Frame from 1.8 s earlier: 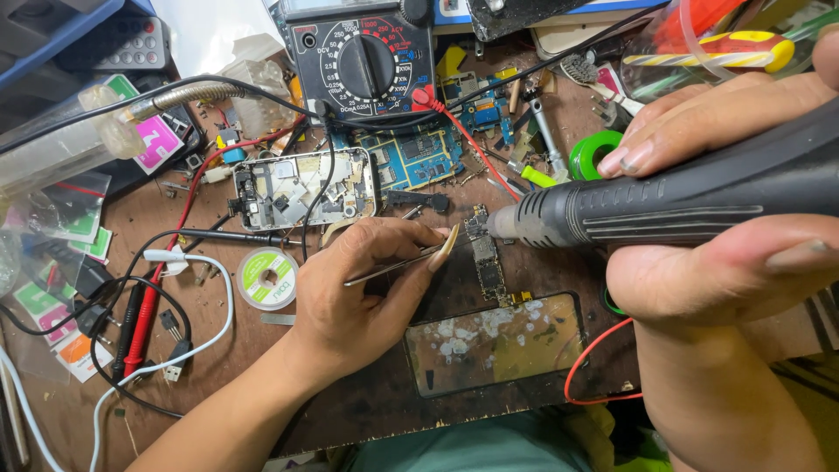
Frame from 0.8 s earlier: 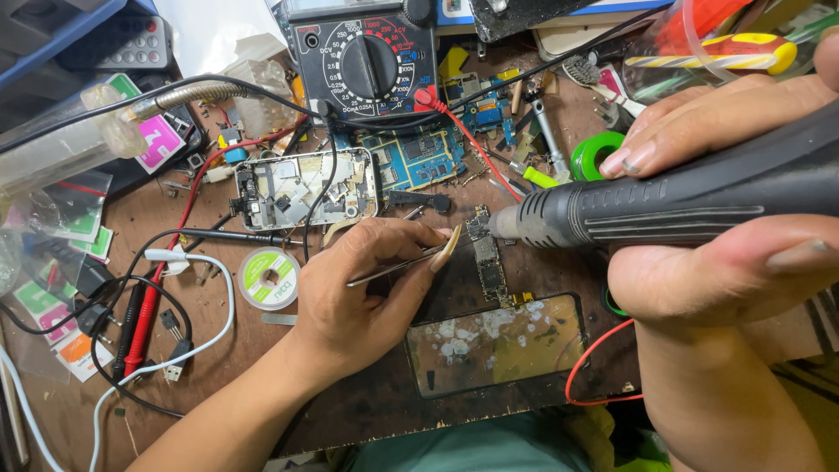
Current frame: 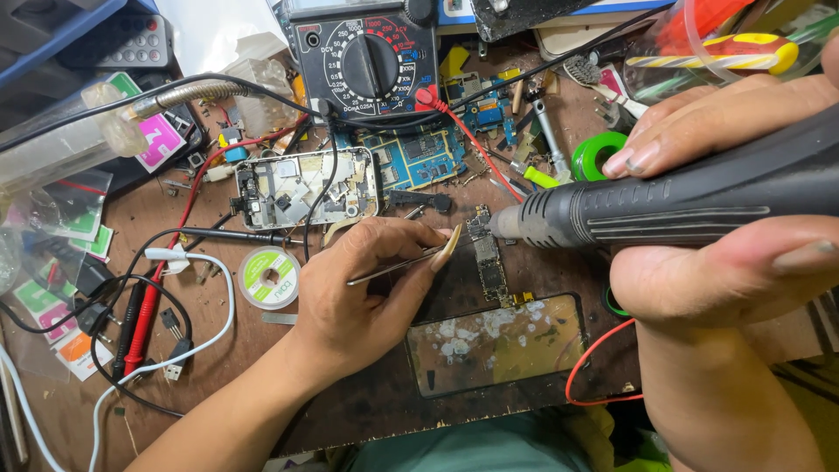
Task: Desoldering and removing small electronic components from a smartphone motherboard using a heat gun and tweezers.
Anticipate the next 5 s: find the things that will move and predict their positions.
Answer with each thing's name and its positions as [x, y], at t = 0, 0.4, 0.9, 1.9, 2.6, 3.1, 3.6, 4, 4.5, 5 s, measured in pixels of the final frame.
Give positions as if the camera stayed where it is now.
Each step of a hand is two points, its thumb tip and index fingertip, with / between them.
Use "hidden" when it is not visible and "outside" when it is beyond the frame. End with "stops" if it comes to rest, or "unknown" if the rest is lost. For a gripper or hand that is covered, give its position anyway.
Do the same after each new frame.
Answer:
black heat gun: [673, 206] [676, 208] [650, 218] [650, 212] [655, 212] [657, 211] [654, 213] [655, 215] stops
metal tweezers: [402, 264] [402, 265] [384, 264] [389, 262] [393, 263] stops
left hand: [437, 257]/[421, 248] [439, 260]/[418, 253] [422, 256]/[401, 251] [428, 256]/[409, 244] [431, 256]/[410, 249] [434, 260]/[415, 248] stops
right hand: [821, 243]/[718, 97] [825, 252]/[698, 135] [796, 250]/[666, 178] [795, 249]/[666, 177] [802, 245]/[673, 173] [805, 246]/[669, 178] [801, 247]/[667, 176] [796, 247]/[667, 178] [810, 247]/[669, 177] [802, 251]/[663, 178]

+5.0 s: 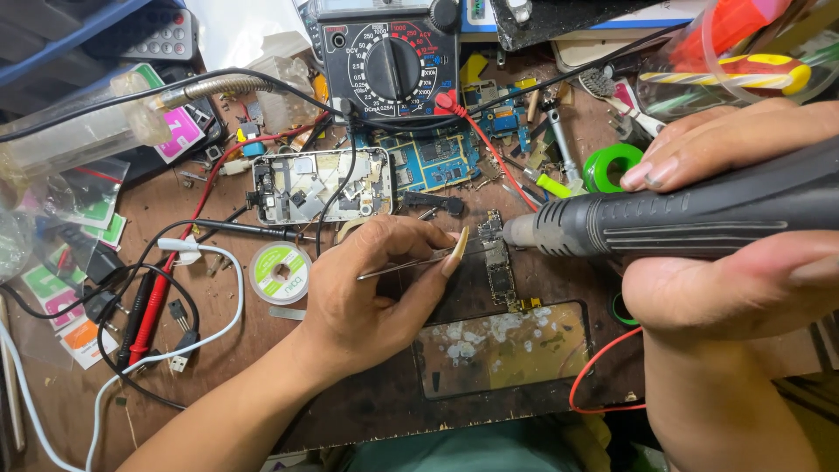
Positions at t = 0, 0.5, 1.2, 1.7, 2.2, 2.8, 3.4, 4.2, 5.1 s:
right hand: [827, 257]/[681, 187] [823, 252]/[678, 187] [824, 253]/[681, 188] [826, 253]/[683, 187] [819, 259]/[674, 189] [814, 258]/[756, 144] [814, 252]/[693, 181] [823, 266]/[671, 180] [820, 266]/[708, 166]

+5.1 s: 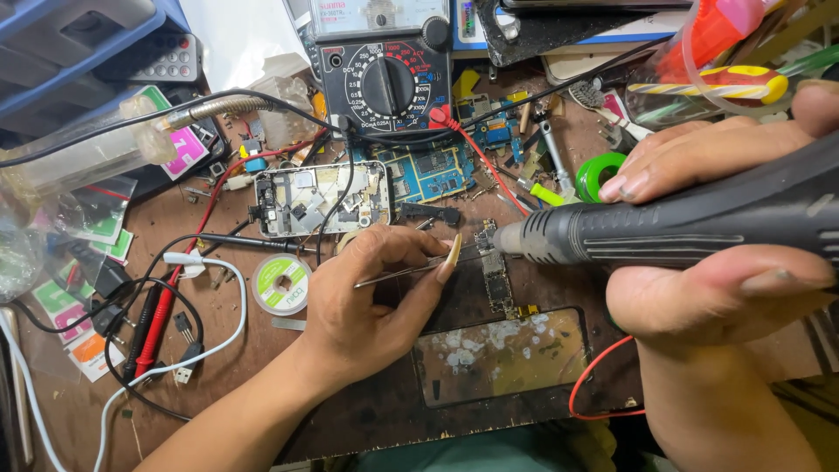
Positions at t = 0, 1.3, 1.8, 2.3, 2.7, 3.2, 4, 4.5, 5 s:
right hand: [784, 271]/[687, 176] [786, 261]/[753, 144] [785, 274]/[689, 153] [793, 257]/[703, 159] [793, 259]/[730, 127] [779, 262]/[718, 163] [776, 257]/[703, 167] [778, 263]/[738, 177] [786, 263]/[727, 143]

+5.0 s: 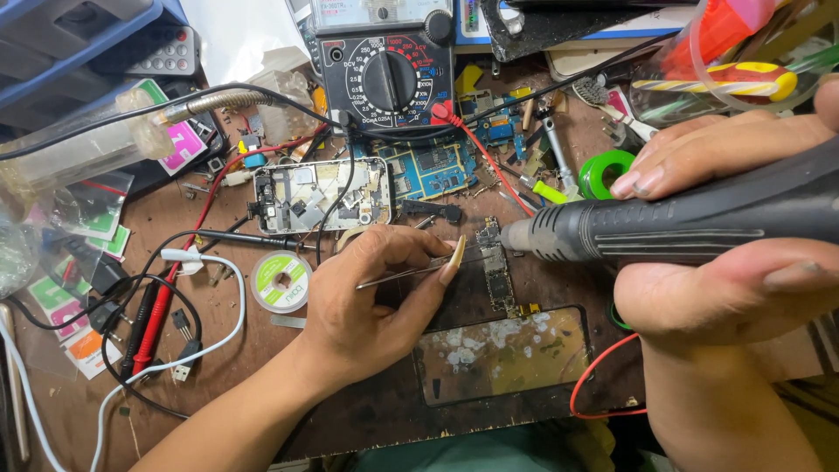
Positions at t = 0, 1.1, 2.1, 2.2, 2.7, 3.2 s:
right hand: [799, 263]/[736, 141] [789, 257]/[722, 161] [798, 259]/[733, 147] [800, 262]/[728, 133] [796, 267]/[697, 185] [818, 268]/[696, 161]

